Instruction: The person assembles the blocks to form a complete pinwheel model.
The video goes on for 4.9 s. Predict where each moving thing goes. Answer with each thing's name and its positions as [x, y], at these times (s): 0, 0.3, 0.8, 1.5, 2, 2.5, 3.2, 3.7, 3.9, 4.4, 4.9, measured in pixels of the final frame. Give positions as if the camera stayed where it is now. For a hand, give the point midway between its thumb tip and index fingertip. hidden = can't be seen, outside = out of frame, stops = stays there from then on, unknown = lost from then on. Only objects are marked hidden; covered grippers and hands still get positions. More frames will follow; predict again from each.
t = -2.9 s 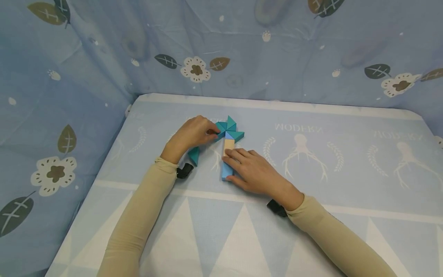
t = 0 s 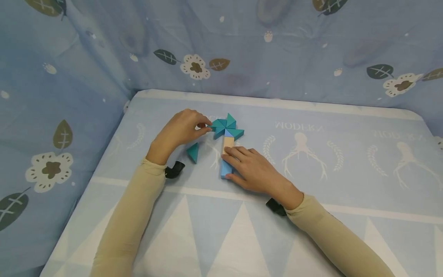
teal triangular block: [193, 152] [193, 152] [194, 152] [199, 151] [197, 151] [204, 149] [208, 147] [214, 145] [213, 145] [214, 145] [217, 142]
left hand: [208, 130] [196, 146] [194, 157] [197, 157] [193, 158] [202, 155] [205, 153] [210, 148] [209, 147] [205, 153] [211, 151]

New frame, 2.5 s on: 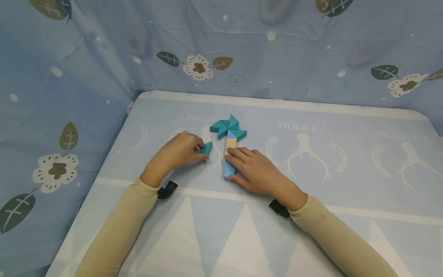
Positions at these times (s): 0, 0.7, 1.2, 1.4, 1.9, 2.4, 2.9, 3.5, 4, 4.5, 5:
teal triangular block: [206, 149] [210, 148] [217, 145] [216, 146] [216, 145] [220, 143] [221, 142] [223, 140] stops
left hand: [205, 155] [208, 153] [213, 149] [212, 148] [208, 153] [213, 152] [215, 152] [218, 153] stops

